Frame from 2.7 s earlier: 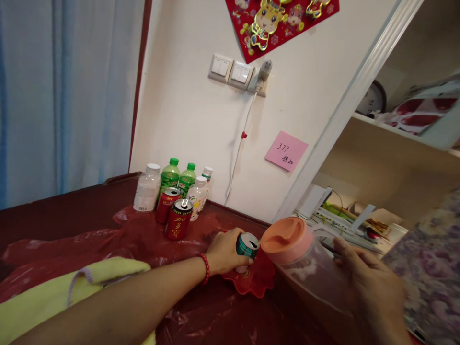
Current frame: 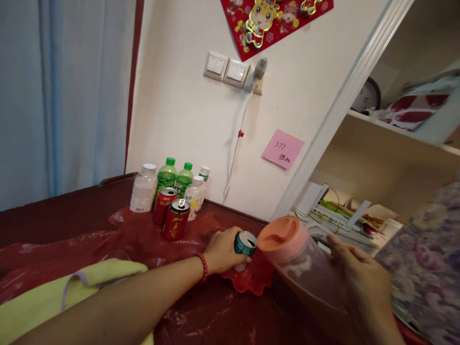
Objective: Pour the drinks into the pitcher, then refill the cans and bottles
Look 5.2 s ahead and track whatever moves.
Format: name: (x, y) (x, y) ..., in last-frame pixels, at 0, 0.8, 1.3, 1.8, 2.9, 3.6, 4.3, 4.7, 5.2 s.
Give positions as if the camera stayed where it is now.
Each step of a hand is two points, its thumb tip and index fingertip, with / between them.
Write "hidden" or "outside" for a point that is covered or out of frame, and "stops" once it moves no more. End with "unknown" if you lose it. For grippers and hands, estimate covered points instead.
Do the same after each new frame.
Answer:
clear pitcher with orange lid: (309, 269) (308, 270) (309, 270) (309, 269) (308, 269) (308, 270) (300, 266) (295, 254) (302, 257)
left hand: (249, 261)/(245, 236) (249, 262)/(245, 237) (249, 262)/(244, 236) (249, 262)/(244, 236) (249, 261)/(245, 236) (249, 262)/(245, 236) (247, 258)/(244, 235) (246, 252)/(244, 233) (247, 250)/(243, 232)
right hand: (327, 234)/(328, 245) (325, 235)/(327, 245) (326, 235)/(329, 246) (326, 235)/(329, 246) (326, 235)/(328, 246) (326, 235)/(329, 246) (335, 234)/(330, 244) (345, 242)/(334, 249) (351, 256)/(338, 252)

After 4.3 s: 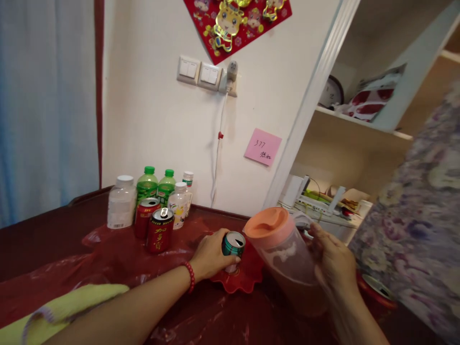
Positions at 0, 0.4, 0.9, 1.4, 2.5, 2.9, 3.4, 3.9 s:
clear pitcher with orange lid: (285, 259) (282, 247) (290, 249) hidden (296, 249) (289, 246) (286, 251) (296, 258)
left hand: (237, 259)/(233, 237) (236, 253)/(233, 235) (237, 252)/(232, 233) (239, 251)/(234, 234) (237, 249)/(233, 231) (238, 251)/(233, 233) (236, 251)/(232, 234) (235, 256)/(233, 236)
right hand: (312, 224)/(310, 233) (324, 229)/(315, 237) (331, 241)/(320, 239) unknown

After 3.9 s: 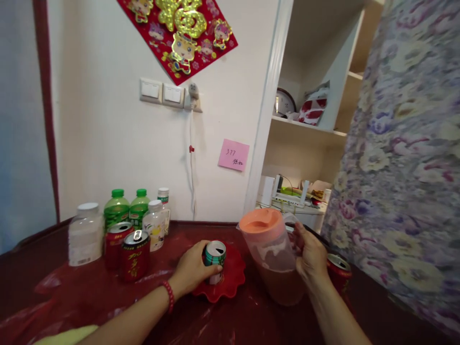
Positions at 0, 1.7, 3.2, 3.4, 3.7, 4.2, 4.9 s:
clear pitcher with orange lid: (272, 255) hidden (263, 263) stops
left hand: (217, 266)/(214, 246) (222, 273)/(215, 251) (226, 277)/(216, 255) stops

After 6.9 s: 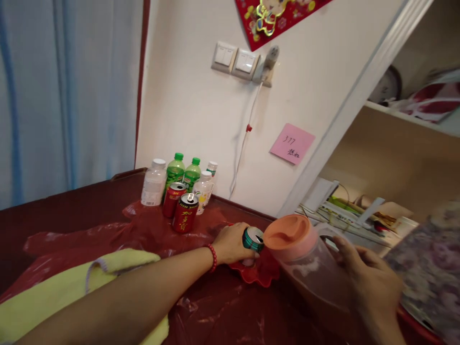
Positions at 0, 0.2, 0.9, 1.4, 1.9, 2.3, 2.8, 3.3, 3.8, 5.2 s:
clear pitcher with orange lid: (310, 267) (311, 267) (307, 249) (307, 244) (323, 246) stops
green drink can: (252, 244) (253, 243) (259, 241) (262, 241) (263, 243) (269, 248) (248, 238) (261, 235) outside hidden
left hand: (258, 258)/(253, 234) (255, 254)/(252, 231) (255, 246)/(252, 227) (256, 247)/(254, 227) (256, 245)/(253, 227) (263, 231)/(253, 204) (280, 179)/(258, 165) (280, 170)/(258, 155) (286, 178)/(262, 161) (280, 178)/(268, 163)
right hand: (335, 235)/(339, 248) (344, 235)/(342, 249) (359, 247)/(349, 245) (355, 252)/(343, 250) (391, 253)/(398, 257) (291, 235)/(294, 237) (240, 236)/(254, 221) (253, 231)/(270, 209) outside/(415, 322) unknown

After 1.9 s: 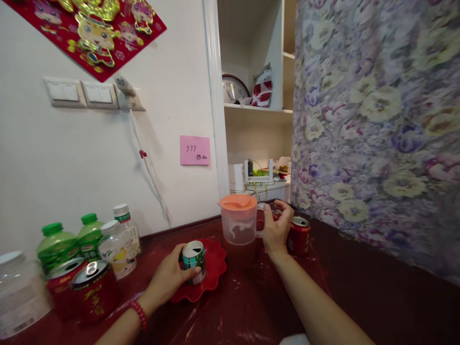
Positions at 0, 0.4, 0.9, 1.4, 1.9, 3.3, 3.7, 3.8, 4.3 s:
green drink can: (194, 262) (190, 266) (186, 266) (178, 261) (288, 280) hidden hidden (261, 226) (261, 226)
left hand: (197, 265)/(193, 248) (189, 251)/(181, 228) (143, 212)/(138, 203) (123, 211)/(121, 199) (135, 214)/(131, 201) (135, 215)/(129, 204) (127, 217)/(121, 203) (109, 214)/(102, 199) unknown
right hand: (267, 204)/(274, 202) (205, 240)/(209, 239) (178, 270)/(190, 243) (172, 261)/(184, 229) (286, 273)/(280, 242) unknown

